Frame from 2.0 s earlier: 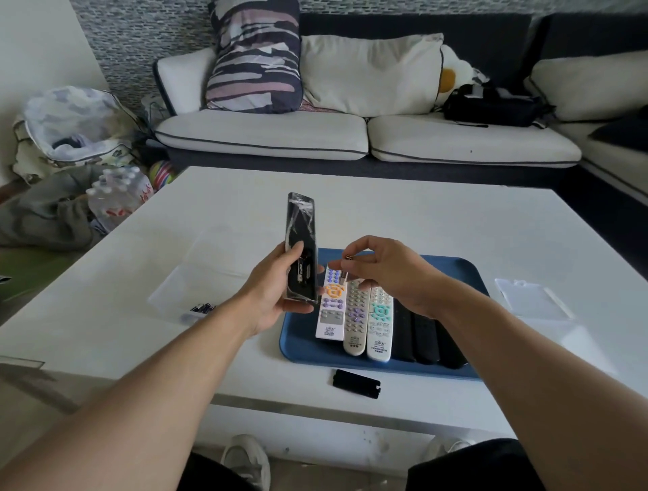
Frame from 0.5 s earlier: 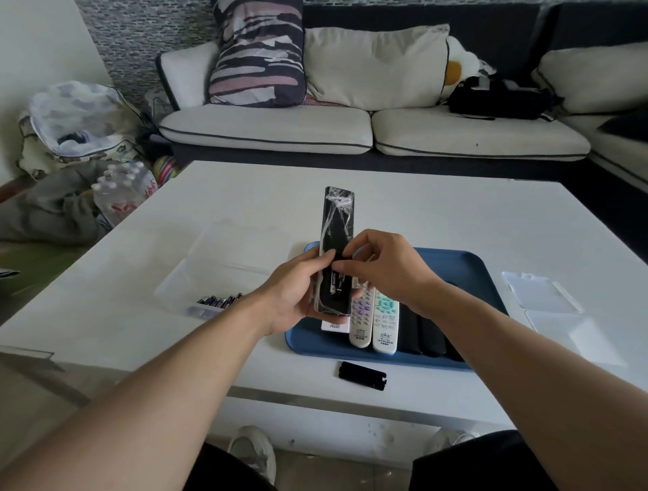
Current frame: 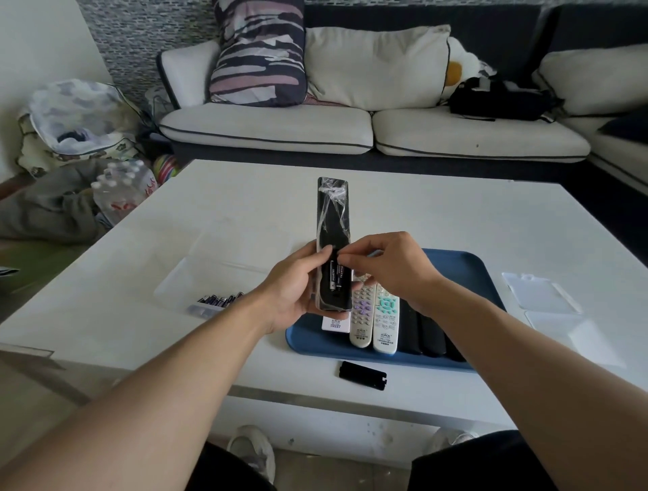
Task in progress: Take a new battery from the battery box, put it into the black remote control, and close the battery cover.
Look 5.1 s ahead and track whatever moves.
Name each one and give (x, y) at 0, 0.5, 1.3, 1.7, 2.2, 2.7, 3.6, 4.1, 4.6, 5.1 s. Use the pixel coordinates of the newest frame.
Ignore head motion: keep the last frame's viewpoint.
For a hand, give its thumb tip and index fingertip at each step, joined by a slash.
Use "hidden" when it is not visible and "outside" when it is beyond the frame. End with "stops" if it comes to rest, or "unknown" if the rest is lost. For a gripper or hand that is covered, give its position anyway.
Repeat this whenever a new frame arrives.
black remote control: (333, 244) (317, 232) (299, 243) (284, 230) (303, 237) (311, 244) (332, 231) (340, 236) (345, 231) (319, 265)
black battery cover: (362, 376) (362, 376) (361, 377) (338, 365) (357, 258) (351, 236) (348, 250) (345, 265) (349, 262) hidden
dark blue battery: (339, 270) (331, 262) (313, 265) (298, 258) (309, 266) (313, 268) hidden hidden hidden hidden
left hand: (335, 249)/(349, 251) (322, 240)/(334, 240) (313, 274)/(317, 256) (296, 247)/(299, 234) (318, 249)/(319, 241) (317, 251)/(328, 244) (331, 236)/(350, 232) (329, 232)/(358, 248) (334, 233)/(358, 241) (328, 262)/(334, 273)
right hand: (341, 258)/(339, 256) (346, 250)/(322, 245) (359, 381)/(373, 364) (344, 358)/(345, 355) (352, 256)/(354, 257) (364, 239)/(354, 238) (354, 250)/(349, 231) (348, 255)/(357, 233) (350, 255)/(374, 248) (360, 280)/(334, 259)

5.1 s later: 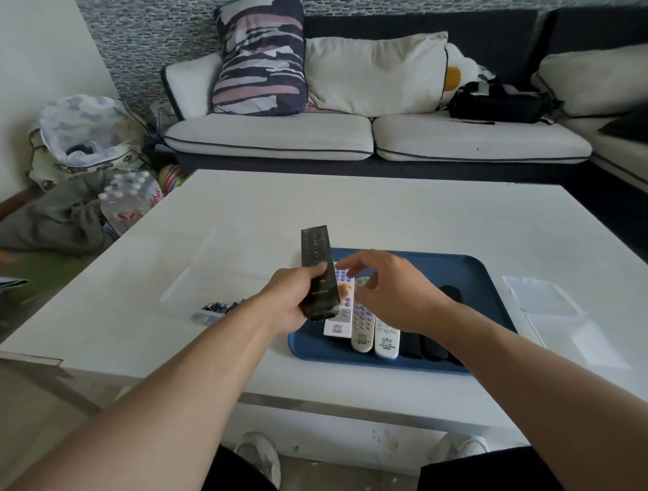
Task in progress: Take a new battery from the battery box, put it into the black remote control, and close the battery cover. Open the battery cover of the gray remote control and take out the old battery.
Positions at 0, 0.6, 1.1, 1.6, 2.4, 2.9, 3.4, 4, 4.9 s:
black remote control: (319, 271) (312, 295) (306, 297) (303, 305) stops
gray remote control with white face: (341, 304) (341, 304) (341, 304) (334, 298) (331, 312) (326, 315) (324, 339) (338, 263) (298, 240)
left hand: (328, 268)/(334, 278) (310, 292)/(317, 303) (289, 279)/(293, 288) (303, 292)/(312, 290) (301, 305)/(317, 292) (298, 305)/(314, 289) (292, 305)/(312, 290) (309, 284)/(310, 269) (332, 258)/(329, 256)
right hand: (359, 286)/(333, 265) (316, 314)/(312, 310) (314, 340)/(313, 343) (318, 327)/(328, 307) (342, 349)/(322, 315) (329, 353)/(325, 317) (320, 384)/(313, 333) (357, 261)/(357, 234) (340, 260)/(345, 265)

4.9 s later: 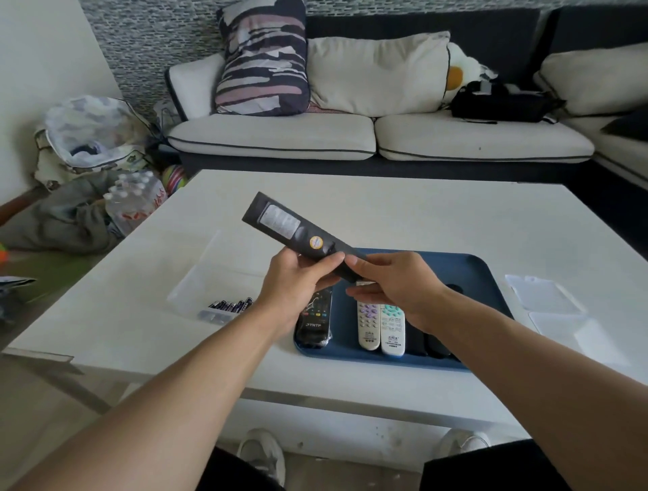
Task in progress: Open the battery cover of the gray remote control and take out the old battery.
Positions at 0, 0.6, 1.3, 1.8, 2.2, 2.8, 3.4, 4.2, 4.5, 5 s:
gray remote control with white face: (307, 239) (301, 249) (305, 252) (311, 247) (323, 249) (331, 255) (346, 260) (346, 269) (341, 271) (333, 299)
dark gray battery cover: (351, 266) (351, 363) (350, 375) (354, 370) stops
silver battery: hidden (332, 276) (315, 281) (320, 282) (333, 282) (343, 294) hidden hidden hidden hidden
silver battery: hidden (327, 279) (308, 282) (313, 283) (326, 283) (336, 293) (346, 304) (344, 305) (343, 305) hidden
left hand: (337, 257)/(334, 255) (321, 263)/(322, 263) (312, 265)/(326, 256) (299, 236)/(333, 256) (311, 238)/(347, 255) (327, 251)/(353, 274) (345, 258)/(362, 278) (343, 256)/(357, 302) (343, 257)/(352, 298) (338, 280)/(346, 314)
right hand: (345, 259)/(349, 264) (354, 357)/(352, 346) (342, 367)/(361, 349) (339, 287)/(338, 285) (328, 291)/(321, 265) (336, 312)/(336, 279) (352, 279)/(357, 275) (339, 307)/(331, 310) (328, 314)/(333, 306) (339, 315)/(328, 309)

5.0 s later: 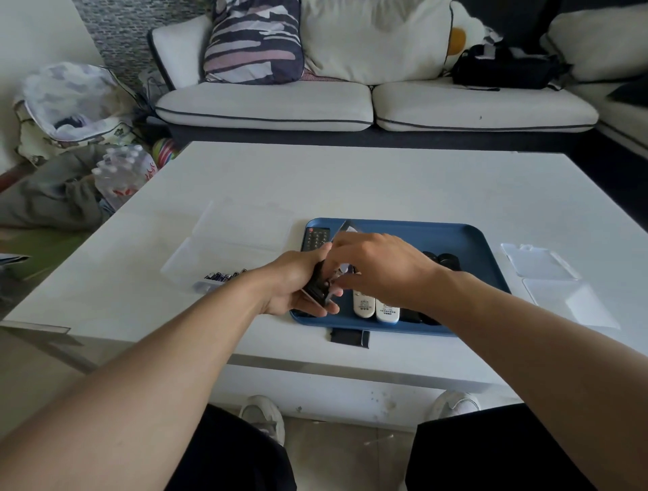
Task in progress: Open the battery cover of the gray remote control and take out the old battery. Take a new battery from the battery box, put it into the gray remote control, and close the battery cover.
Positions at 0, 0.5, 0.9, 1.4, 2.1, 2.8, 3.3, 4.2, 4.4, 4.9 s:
gray remote control with white face: (328, 267) (324, 263) (327, 267) (338, 287) stops
clear plastic battery box: (214, 264) (214, 264) (214, 264) (214, 264) (214, 264) (214, 264) (214, 264) (230, 271) (237, 265) (244, 259)
silver battery: hidden hidden (349, 274) (350, 298) (412, 271) (495, 297) (549, 315) hidden hidden hidden
silver battery: hidden hidden hidden hidden (415, 275) (493, 299) (545, 315) hidden hidden hidden
left hand: (332, 248)/(341, 282) (323, 250)/(337, 274) (328, 256)/(345, 279) (313, 269)/(316, 274) (357, 243)/(363, 248) (447, 250)/(449, 255) (432, 247)/(435, 250) (183, 272)/(177, 267) (178, 252)/(183, 251) (179, 239)/(182, 236)
right hand: (333, 282)/(323, 276) (359, 268)/(343, 282) (327, 291)/(342, 282) (330, 324)/(343, 308) (415, 294)/(393, 278) (557, 305)/(564, 309) (563, 283)/(554, 283) (265, 266)/(253, 266) (272, 264)/(254, 266) (259, 270)/(246, 269)

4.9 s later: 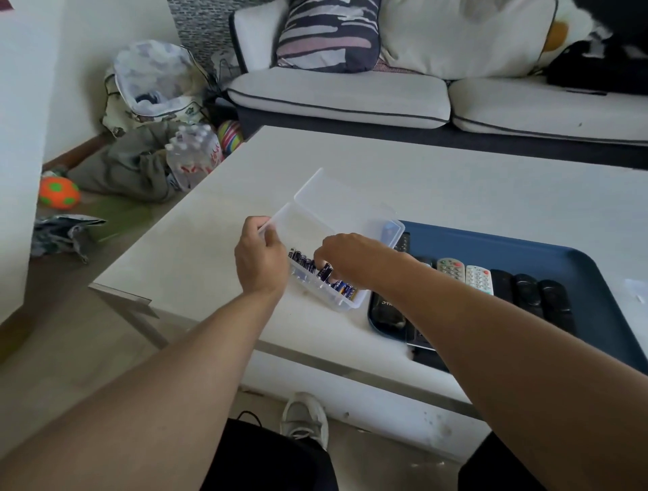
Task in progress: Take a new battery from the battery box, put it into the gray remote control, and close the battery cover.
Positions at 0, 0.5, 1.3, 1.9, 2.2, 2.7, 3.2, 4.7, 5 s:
gray remote control with white face: (418, 333) (418, 333) (418, 333) (451, 304) (462, 288) (417, 230) (419, 234) (452, 246) (438, 234)
clear plastic battery box: (319, 255) (314, 258) (303, 269) (303, 263) stops
dark blue battery: hidden hidden (423, 249) hidden hidden hidden (463, 266) (429, 278) (422, 266)
dark blue battery: hidden hidden (429, 251) hidden hidden hidden (476, 269) (478, 263) (479, 269)
left hand: (263, 227)/(265, 223) (258, 228)/(261, 227) (251, 248)/(247, 250) (362, 213)/(365, 211) (388, 219)/(389, 233) (415, 222)/(415, 240) (414, 231)/(416, 244) (435, 262)/(444, 263) (429, 250)/(436, 248)
right hand: (336, 269)/(322, 266) (333, 276)/(318, 275) (413, 240)/(406, 238) (422, 347)/(425, 332) (429, 309)/(439, 297) (419, 295)/(416, 279) (463, 267)/(448, 261) (467, 273)/(460, 266) (472, 271)/(470, 266)

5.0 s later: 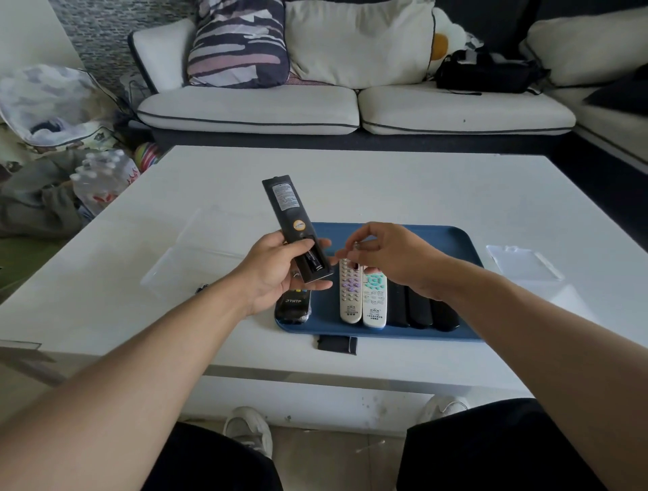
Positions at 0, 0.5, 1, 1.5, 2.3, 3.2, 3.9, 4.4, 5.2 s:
gray remote control with white face: (297, 229) (298, 228) (307, 223) (303, 226) (308, 239) (301, 231) (295, 226) (300, 228) (298, 234)
dark blue battery: (310, 260) (309, 261) (320, 254) (314, 256) (315, 278) (312, 261) (311, 261) (311, 269) (304, 263)
dark blue battery: (355, 255) (349, 249) hidden hidden hidden (329, 241) (320, 259) (319, 265) (311, 261)
left hand: (312, 245)/(321, 242) (311, 242)/(319, 241) (317, 232)/(323, 236) (315, 227)/(326, 238) (322, 257)/(329, 257) (310, 234)/(320, 240) (315, 246)/(321, 239) (321, 248)/(323, 244) (311, 239)/(317, 239)
right hand: (350, 258)/(348, 254) (339, 242)/(335, 243) (324, 265)/(322, 267) (314, 256)/(317, 259) (312, 265)/(330, 264) (334, 246)/(334, 241) (322, 280)/(329, 262) (321, 278)/(330, 273) (327, 320)/(345, 317)

